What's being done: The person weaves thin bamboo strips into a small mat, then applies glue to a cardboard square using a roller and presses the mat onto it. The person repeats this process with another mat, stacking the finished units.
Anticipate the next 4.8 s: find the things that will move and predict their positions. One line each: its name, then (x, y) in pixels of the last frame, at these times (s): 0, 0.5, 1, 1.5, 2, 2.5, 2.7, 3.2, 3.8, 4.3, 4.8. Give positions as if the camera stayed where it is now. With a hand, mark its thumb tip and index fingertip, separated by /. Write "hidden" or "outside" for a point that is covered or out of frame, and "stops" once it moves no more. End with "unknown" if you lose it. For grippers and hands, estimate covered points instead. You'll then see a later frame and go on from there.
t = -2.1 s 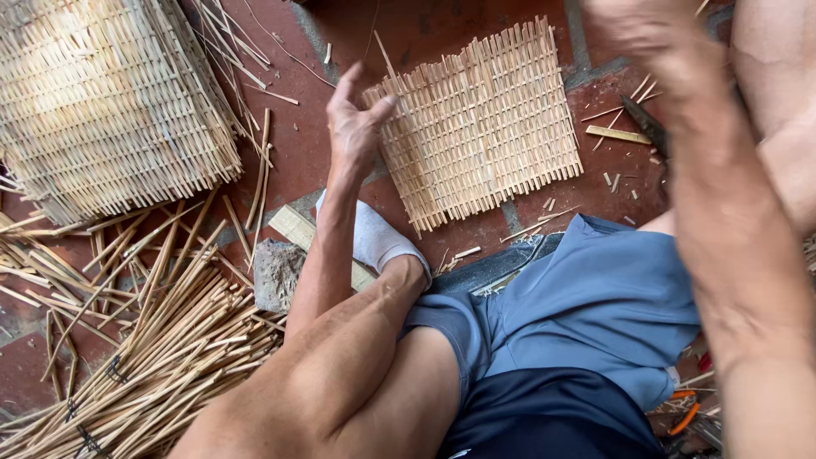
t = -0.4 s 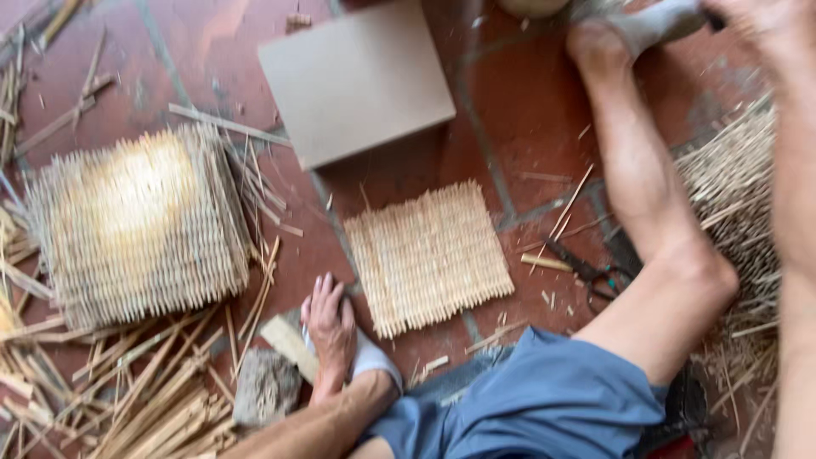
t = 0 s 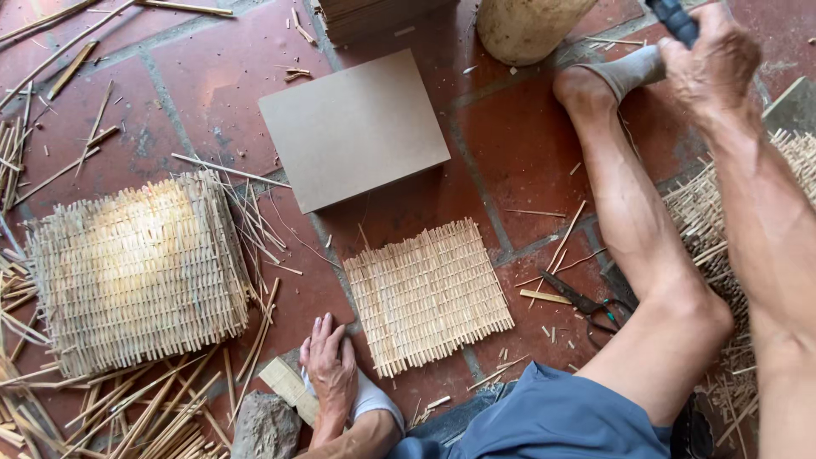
small paint roller with black handle: (666, 10) (644, 3) outside outside outside outside outside (473, 69) (474, 95) (487, 66) (418, 76)
left hand: (345, 340)/(340, 327) (348, 350)/(344, 337) (348, 350)/(344, 339) (344, 340)/(341, 330) (342, 339)/(339, 330) (341, 341)/(338, 331) (342, 341)/(339, 330) (358, 334)/(355, 325) (369, 336)/(365, 327) stops
right hand: (680, 51)/(692, 33) outside unknown

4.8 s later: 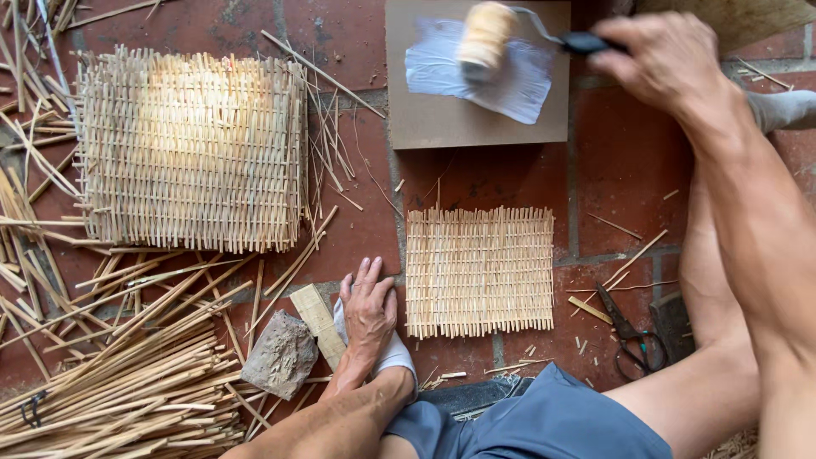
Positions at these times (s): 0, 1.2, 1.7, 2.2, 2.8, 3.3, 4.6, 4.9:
small paint roller with black handle: (551, 38) (469, 86) (443, 46) (473, 125) (561, 103) (623, 110) (514, 100) (634, 113)
right hand: (589, 68)/(596, 43) (492, 130)/(494, 120) (446, 89)/(458, 96) (502, 154)/(504, 132) (606, 120)/(596, 92) (642, 129)/(635, 99) (563, 115)/(553, 92) (667, 128)/(668, 106)

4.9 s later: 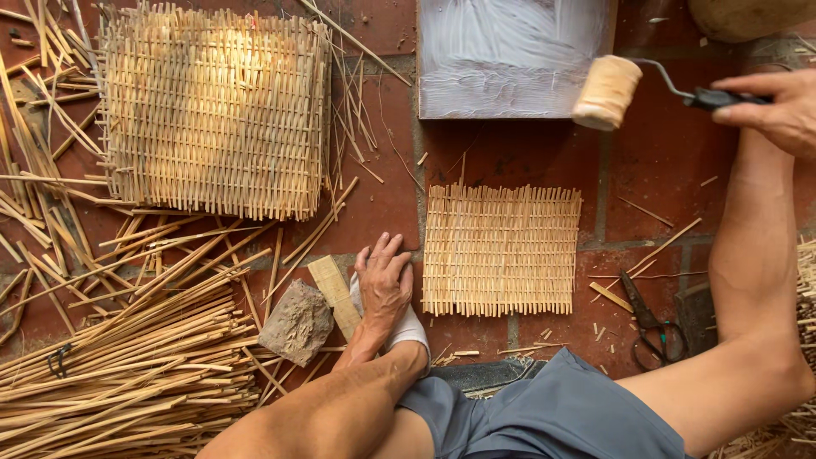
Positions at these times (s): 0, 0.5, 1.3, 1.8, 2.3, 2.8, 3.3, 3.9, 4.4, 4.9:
small paint roller with black handle: (676, 92) outside outside (631, 102) (591, 137) (523, 104) (475, 69) (466, 145) (666, 67) outside
left hand: (407, 265)/(407, 255) (404, 266)/(404, 256) (403, 268)/(403, 258) (401, 264)/(402, 253) (407, 264)/(407, 254) (415, 264)/(414, 253) (417, 261)/(416, 250) (406, 259)/(405, 248) (388, 251)/(390, 239) (382, 245)/(383, 235)
right hand: (711, 109)/(714, 85) (646, 25)/(637, 5) outside (620, 141)/(626, 139) (581, 174)/(586, 164) (516, 144)/(522, 136) (469, 124)/(477, 119) (461, 189)/(470, 172) (624, 117)/(633, 105) outside

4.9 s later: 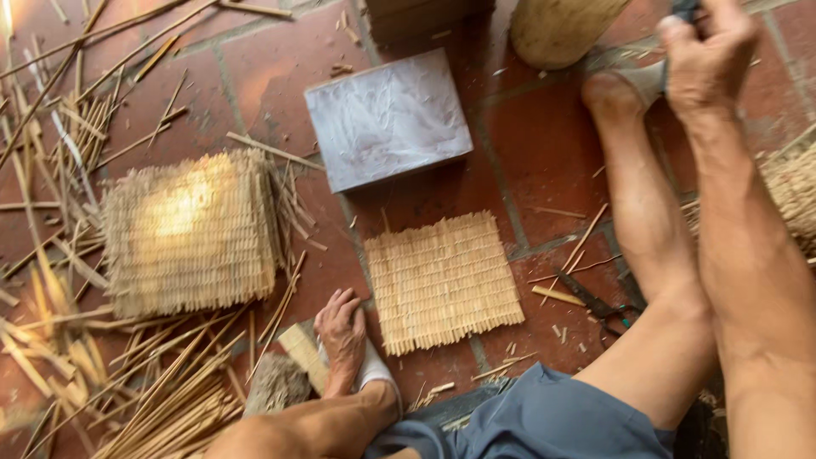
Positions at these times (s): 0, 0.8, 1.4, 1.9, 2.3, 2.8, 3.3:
small paint roller with black handle: (685, 8) (676, 83) (676, 83) (676, 83) (676, 83) hidden hidden
rectangular cardboard sheet: (388, 120) (388, 120) (393, 123) (383, 115) (390, 127) (384, 128) (423, 208)
left hand: (358, 310)/(357, 301) (278, 120)/(288, 159) (302, 74)/(318, 129) (268, 92)/(284, 103) (250, 140)/(296, 142) (274, 128)/(312, 154) (309, 228)/(309, 212)
right hand: (669, 36)/(672, 34) (519, 75)/(502, 69) (464, 77)/(453, 79) unknown

